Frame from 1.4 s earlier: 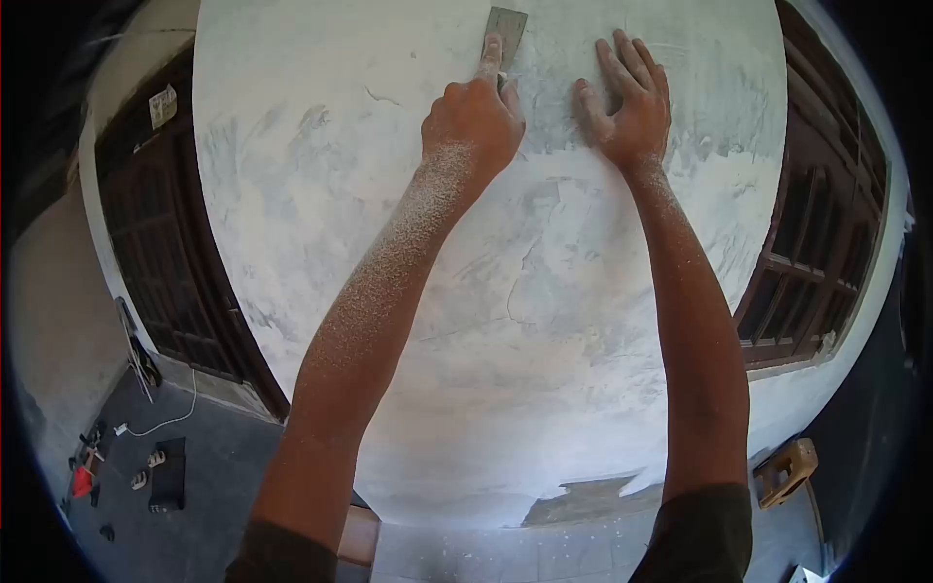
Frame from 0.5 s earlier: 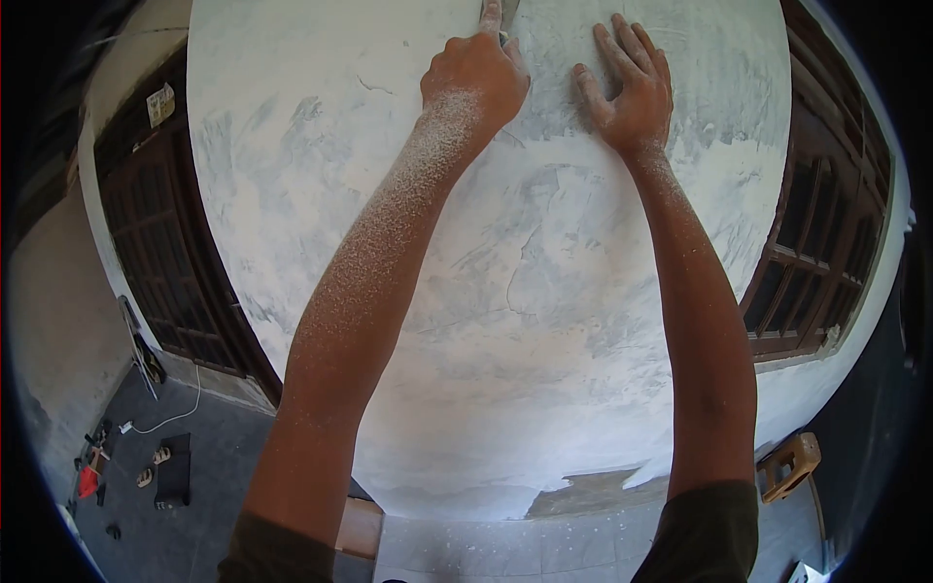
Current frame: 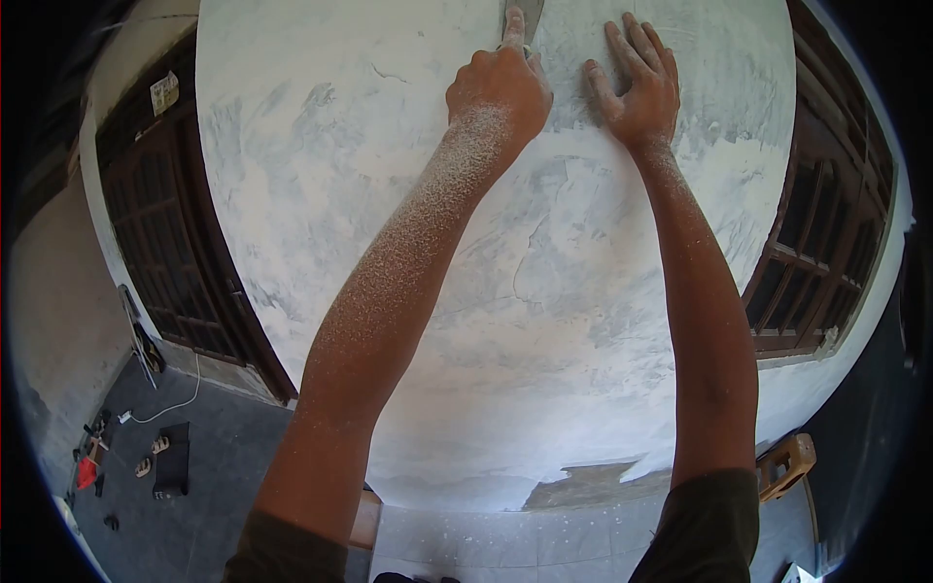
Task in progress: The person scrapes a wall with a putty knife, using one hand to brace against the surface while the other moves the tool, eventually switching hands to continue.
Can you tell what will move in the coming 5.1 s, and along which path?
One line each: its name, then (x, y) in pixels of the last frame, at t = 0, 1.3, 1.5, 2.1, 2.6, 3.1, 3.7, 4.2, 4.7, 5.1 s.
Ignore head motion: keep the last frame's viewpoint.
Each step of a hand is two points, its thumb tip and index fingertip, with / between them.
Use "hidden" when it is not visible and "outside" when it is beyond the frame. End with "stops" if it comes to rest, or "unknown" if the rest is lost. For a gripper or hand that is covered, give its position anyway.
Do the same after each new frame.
metal putty knife with dark handle: (528, 20) (519, 104) (519, 70) (524, 109) (545, 83) (543, 81) (519, 120) (516, 77) (512, 86) (515, 92)
left hand: (532, 63)/(507, 14) (525, 148)/(500, 101) (524, 126)/(499, 79) (528, 163)/(504, 115) (553, 138)/(523, 85) (554, 134)/(521, 83) (525, 174)/(501, 123) (520, 126)/(495, 70) (521, 138)/(492, 88) (521, 143)/(497, 92)

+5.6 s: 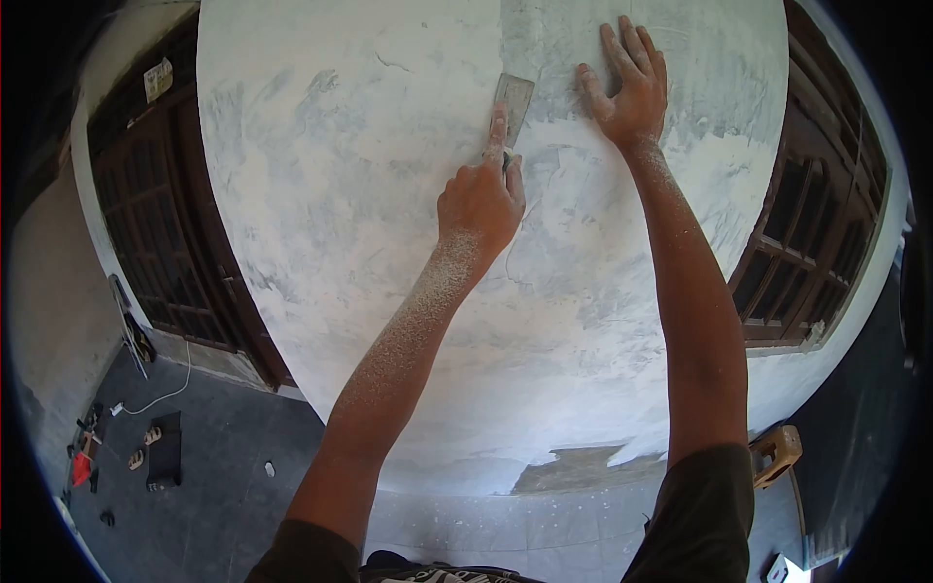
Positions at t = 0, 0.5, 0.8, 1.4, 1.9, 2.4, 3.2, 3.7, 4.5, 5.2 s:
metal putty knife with dark handle: (510, 115) (528, 74) (524, 83) (511, 156) (492, 158) (488, 144) (492, 138) (488, 148) (490, 139) (488, 153)
left hand: (514, 166)/(492, 114) (541, 116)/(509, 64) (527, 117)/(502, 78) (457, 112)/(455, 52) unknown
right hand: (584, 65)/(601, 24) (526, 168)/(545, 125) (506, 150)/(537, 103) (497, 216)/(506, 174) (480, 210)/(491, 173) (478, 195)/(489, 159) (480, 192)/(490, 156) (477, 203)/(488, 167) (480, 193)/(490, 157) (477, 206)/(488, 169)

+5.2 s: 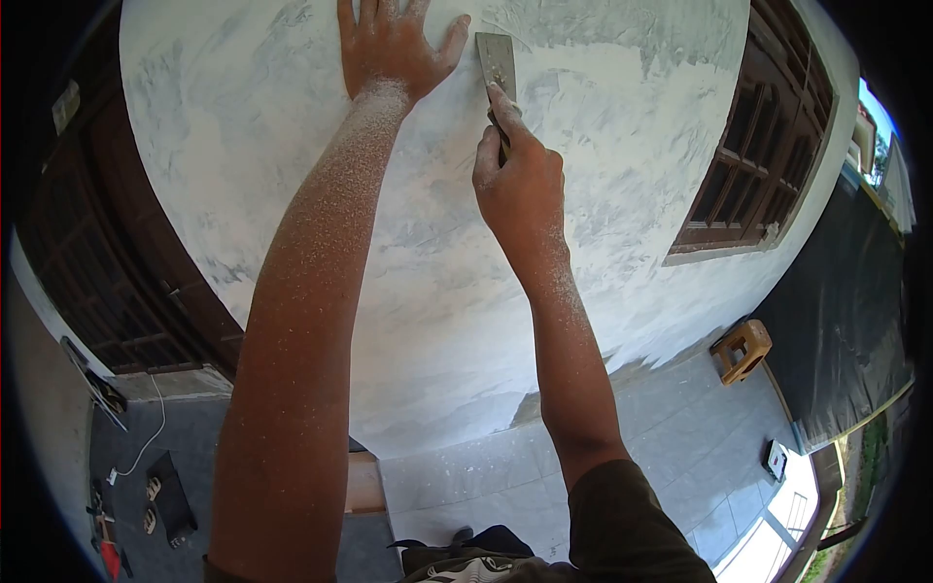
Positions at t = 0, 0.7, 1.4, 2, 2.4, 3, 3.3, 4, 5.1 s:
metal putty knife with dark handle: (499, 77) (497, 81) (493, 60) (491, 78) (495, 65) (494, 73) (495, 76) (501, 53) (502, 40)
right hand: (493, 131)/(495, 94) (490, 133)/(495, 94) (488, 121)/(492, 82) (487, 126)/(490, 89) (489, 117)/(491, 80) (490, 122)/(494, 88) (491, 119)/(494, 86) (501, 107)/(500, 72) (503, 97)/(500, 68)

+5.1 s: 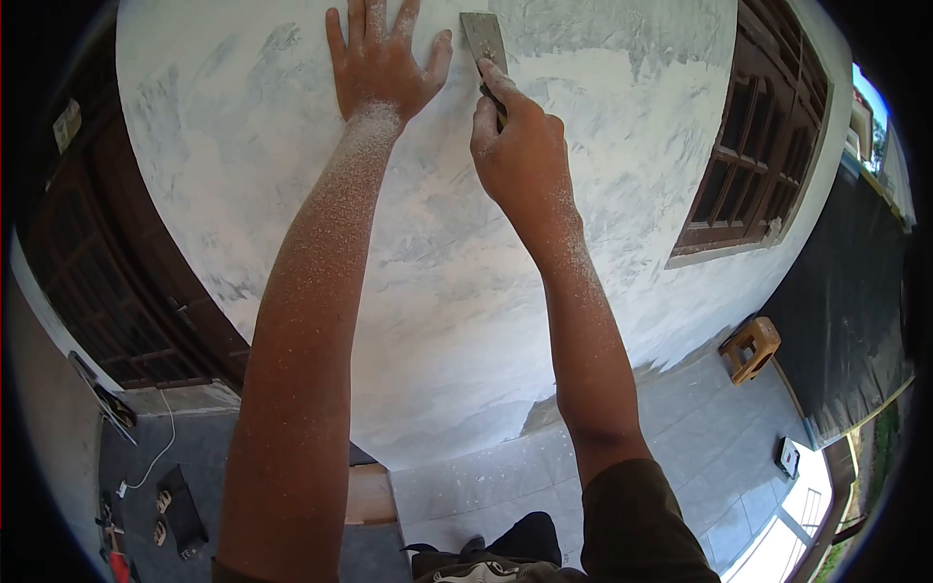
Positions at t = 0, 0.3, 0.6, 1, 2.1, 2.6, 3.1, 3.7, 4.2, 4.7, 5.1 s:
metal putty knife with dark handle: (487, 52) (486, 49) (486, 56) (486, 52) (481, 78) (485, 44) (485, 74) (490, 51) (489, 53) (489, 65) (489, 72)

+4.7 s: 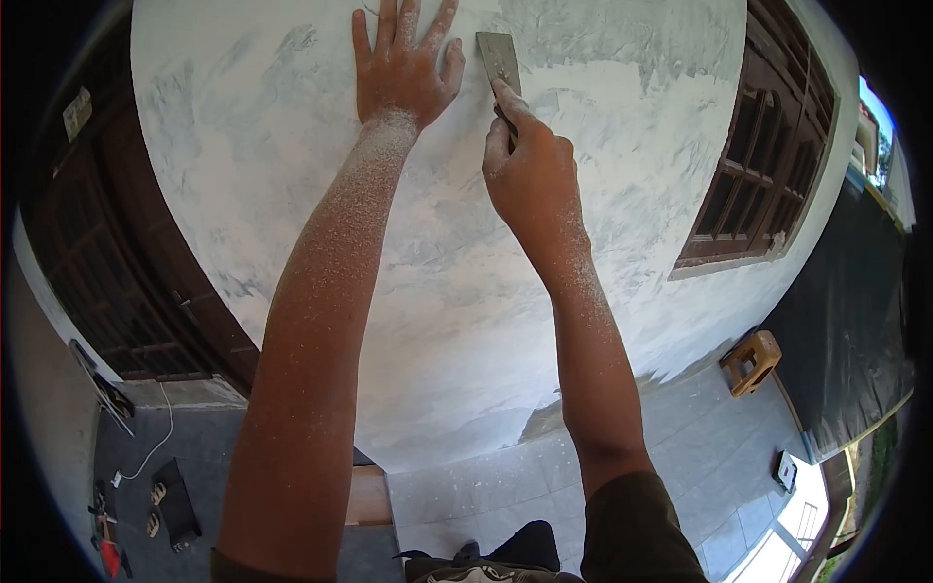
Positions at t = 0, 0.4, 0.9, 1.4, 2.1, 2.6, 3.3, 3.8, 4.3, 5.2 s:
metal putty knife with dark handle: (501, 74) (502, 81) (501, 48) (499, 83) (495, 55) (497, 72) (497, 74) (498, 47) (498, 61) (502, 74)

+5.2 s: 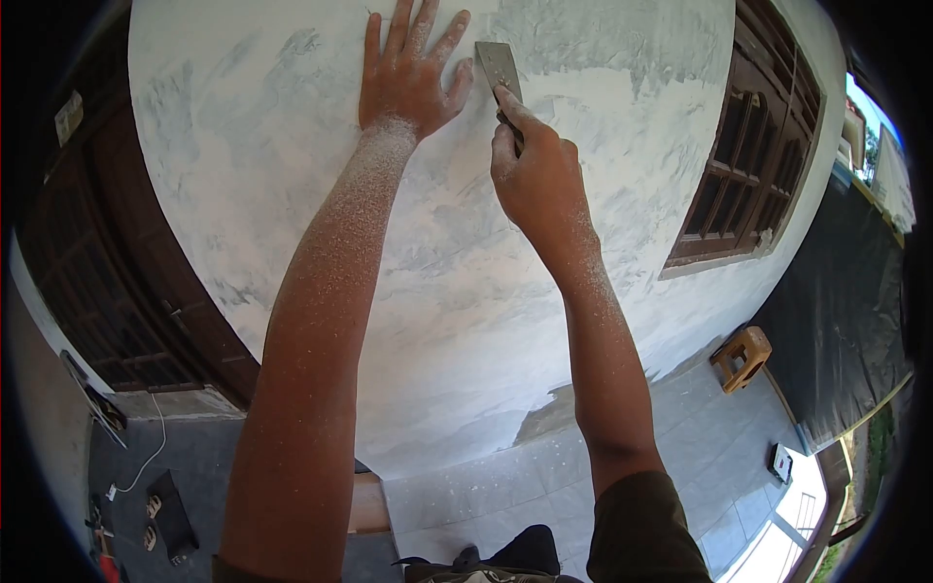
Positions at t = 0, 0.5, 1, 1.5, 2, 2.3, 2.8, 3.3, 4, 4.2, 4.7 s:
metal putty knife with dark handle: (501, 82) (500, 55) (500, 78) (500, 47) (500, 76) (499, 67) (497, 45) (499, 61) (495, 44) (495, 71) (499, 36)
right hand: (508, 123)/(503, 98) (504, 109)/(501, 83) (503, 120)/(500, 95) (503, 99)/(499, 75) (505, 120)/(501, 97) (503, 114)/(500, 90) (503, 101)/(498, 77) (501, 107)/(500, 81) (500, 99)/(497, 71) (501, 116)/(498, 87) (503, 92)/(499, 66)

